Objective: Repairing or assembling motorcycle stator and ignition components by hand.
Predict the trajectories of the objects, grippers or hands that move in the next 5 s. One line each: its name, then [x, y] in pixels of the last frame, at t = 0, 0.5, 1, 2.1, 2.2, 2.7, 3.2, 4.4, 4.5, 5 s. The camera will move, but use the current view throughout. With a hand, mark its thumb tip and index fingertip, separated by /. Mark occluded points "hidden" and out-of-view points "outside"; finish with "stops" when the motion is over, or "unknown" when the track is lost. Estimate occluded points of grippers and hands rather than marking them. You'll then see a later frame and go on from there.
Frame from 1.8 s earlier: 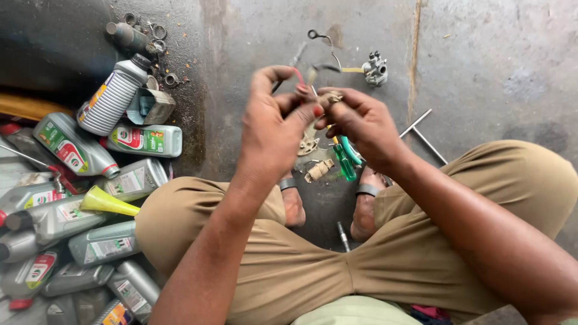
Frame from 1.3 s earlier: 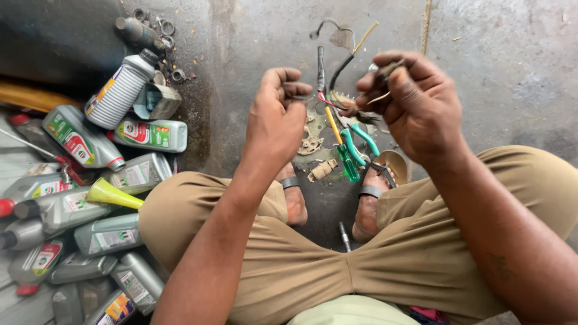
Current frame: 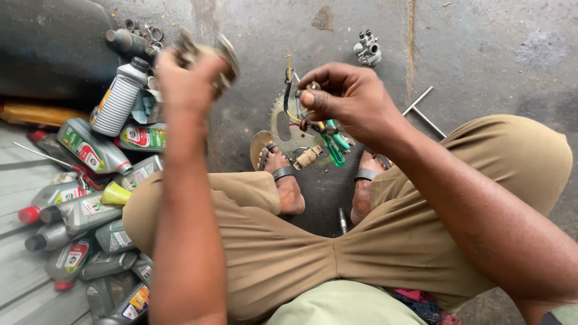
metal stator base plate: [210, 61] [166, 59] [181, 69] [249, 61] [254, 63] [264, 67] [272, 71] [286, 84] [297, 90] [301, 98]
cylindrical wrapped ignition coil: [308, 157] [308, 157] [308, 157] [325, 76] [334, 57] [342, 39] [352, 44] [324, 58] [317, 57] [298, 66]
short multicolored wiring harness: [298, 108] [269, 136] [265, 132] stops
left hand: [219, 60]/[197, 50] [125, 52]/[150, 44] [165, 55]/[169, 47] [204, 52]/[237, 51] [209, 54]/[241, 53] [226, 60]/[246, 59] [241, 72]/[257, 66] [259, 80]/[273, 56] [269, 78]/[284, 61] [269, 84]/[287, 65]
right hand: [307, 93]/[303, 86] [307, 119]/[307, 113] [305, 154]/[299, 141] [335, 84]/[314, 53] [347, 62]/[327, 32] [345, 54]/[338, 15] [347, 49]/outside [351, 67]/[343, 43] [340, 69]/[338, 50] [315, 75]/[310, 53]

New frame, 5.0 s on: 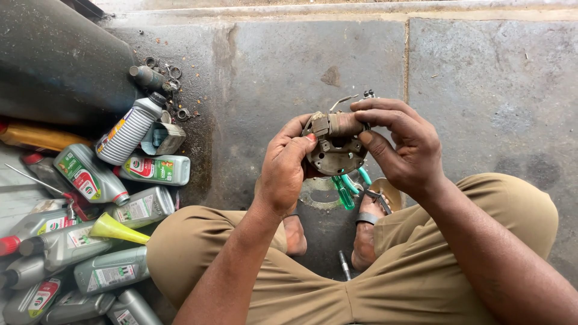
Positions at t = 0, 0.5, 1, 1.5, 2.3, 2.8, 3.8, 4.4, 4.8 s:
metal stator base plate: [336, 150] [346, 149] [340, 152] [335, 162] [306, 127] [301, 104] [332, 105] [329, 111] [327, 111]
cylindrical wrapped ignition coil: [343, 125] [353, 121] [349, 124] [347, 135] [367, 121] [386, 109] [351, 133] [368, 137] [347, 135]
left hand: [310, 135]/[325, 119] [320, 137]/[334, 122] [313, 134]/[331, 123] [313, 128]/[326, 119] [293, 110]/[307, 113] [305, 122]/[301, 105] [306, 121]/[323, 113] [308, 124]/[325, 118] [303, 127]/[320, 115]
right hand: [361, 135]/[360, 117] [375, 115]/[366, 108] [377, 110]/[361, 113] [364, 128]/[354, 122] [382, 126]/[362, 102] [401, 111]/[384, 86] [361, 137]/[371, 113] [394, 124]/[390, 128] [371, 123]/[370, 129]

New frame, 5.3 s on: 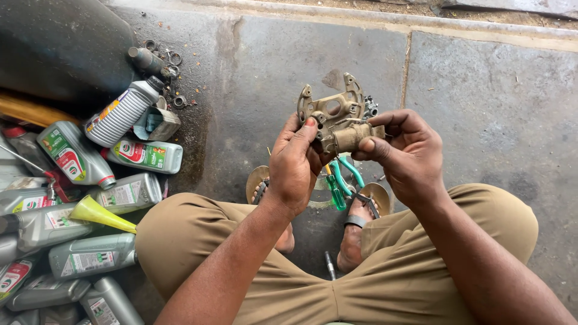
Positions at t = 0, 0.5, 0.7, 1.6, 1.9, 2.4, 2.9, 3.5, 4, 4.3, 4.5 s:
metal stator base plate: [331, 107] [331, 113] [330, 115] [335, 112] [330, 112] [328, 118] [331, 120] [327, 120] [329, 117] [332, 118] [336, 119]
cylindrical wrapped ignition coil: [350, 138] [352, 145] [331, 168] [349, 134] [348, 134] [334, 143] [336, 147] [335, 139] [330, 146] [332, 147] [335, 148]
left hand: [306, 120]/[324, 110] [323, 124]/[328, 113] [326, 127]/[326, 117] [309, 121]/[330, 113] [302, 122]/[321, 111] [307, 123]/[326, 119] [306, 122]/[324, 123] [320, 131]/[320, 124] [297, 120]/[316, 122] [297, 126]/[316, 118] [299, 123]/[320, 122]
right hand: [370, 142]/[373, 122] [372, 139]/[367, 123] [345, 165]/[343, 145] [372, 131]/[371, 130] [379, 127]/[373, 129] [352, 131]/[353, 131] [356, 135]/[358, 133] [354, 149]/[356, 117] [341, 157]/[339, 135] [344, 158]/[344, 136] [344, 159]/[347, 134]

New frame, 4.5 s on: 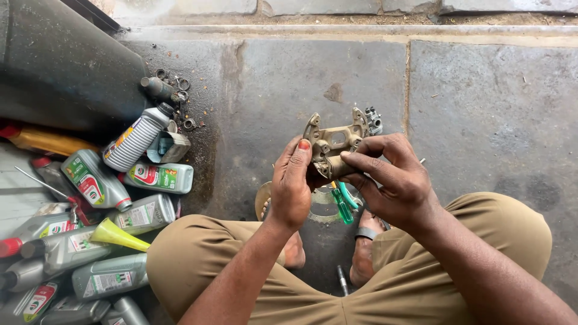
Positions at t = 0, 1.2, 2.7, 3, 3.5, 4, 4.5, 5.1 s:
metal stator base plate: [337, 138] [324, 135] [344, 150] [330, 134] [315, 123] [304, 123] [306, 127] [309, 139]
cylindrical wrapped ignition coil: [336, 167] [323, 159] [344, 181] [335, 159] [321, 148] [315, 142] [315, 153] [318, 169]
left hand: [301, 144]/[322, 142] [313, 160]/[318, 137] [346, 200]/[327, 145] [331, 165]/[325, 137] [313, 149]/[313, 127] [301, 140]/[305, 126] [307, 154]/[305, 129] [321, 175]/[294, 134]
right hand: [346, 178]/[346, 154] [357, 173]/[359, 152] [379, 187]/[382, 166] [376, 164]/[377, 121] [450, 105]/[456, 90] [444, 94]/[444, 96] [379, 126]/[379, 118] [376, 143]/[368, 132]

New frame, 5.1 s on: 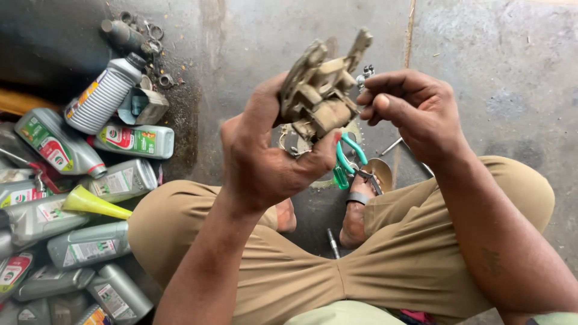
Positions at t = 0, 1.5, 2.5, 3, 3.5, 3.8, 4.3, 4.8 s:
metal stator base plate: [321, 81] [210, 62] [246, 73] [259, 62] [275, 73] [262, 61] [240, 48] [238, 50]
cylindrical wrapped ignition coil: [329, 117] [178, 75] [258, 111] [269, 103] [286, 111] [275, 100] [257, 85] [249, 84]
short multicolored wiring harness: [296, 153] [296, 153] [296, 153] [296, 153] [296, 153] [298, 155] [293, 166] [289, 155]
left hand: [331, 125]/[303, 73] [134, 66]/[181, 63] [244, 108]/[249, 91] [261, 106]/[261, 78] [279, 115]/[273, 84] [265, 100]/[265, 71] [233, 83]/[245, 67] [226, 83]/[240, 66]
right hand: [384, 96]/[375, 85] [365, 105]/[360, 101] [353, 123]/[348, 113] [320, 111]/[324, 107] [298, 139]/[312, 137] [301, 146]/[314, 149] [316, 182]/[311, 175] [320, 171]/[312, 160]

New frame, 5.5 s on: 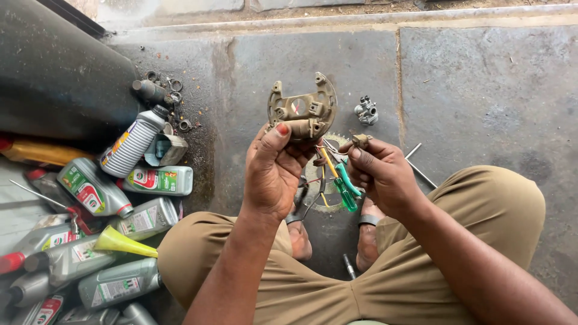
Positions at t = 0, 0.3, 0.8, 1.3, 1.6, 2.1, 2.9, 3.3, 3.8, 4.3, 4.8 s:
metal stator base plate: [303, 107] [310, 111] [283, 144] [312, 143] [341, 147] [365, 173] [359, 165] [372, 183] [377, 189] [377, 187] [348, 136]
cylindrical wrapped ignition coil: [301, 129] [307, 139] [266, 162] [299, 163] [330, 172] hidden hidden hidden hidden hidden [338, 160]
short multicolored wiring harness: [325, 158] [330, 156] [339, 163] [373, 162] [399, 118] [431, 113] [433, 127] [400, 152] [381, 167] [411, 159] [381, 133]
left hand: [280, 129]/[297, 121] [290, 136]/[303, 123] [253, 138]/[294, 135] [284, 145]/[306, 130] [316, 163]/[321, 135] [340, 194]/[354, 187] [333, 195]/[327, 189] [339, 217]/[342, 202] [353, 221]/[342, 221] [348, 214]/[354, 210] [339, 175]/[322, 139]
right hand: [355, 151]/[343, 151] [365, 161]/[347, 149] [355, 171]/[346, 166] [338, 172]/[337, 157] [359, 149]/[348, 147] [409, 132]/[409, 125] [401, 167]/[404, 163] [382, 203]/[382, 200] [376, 207]/[370, 203] [380, 201]/[375, 187] [407, 140]/[373, 142]

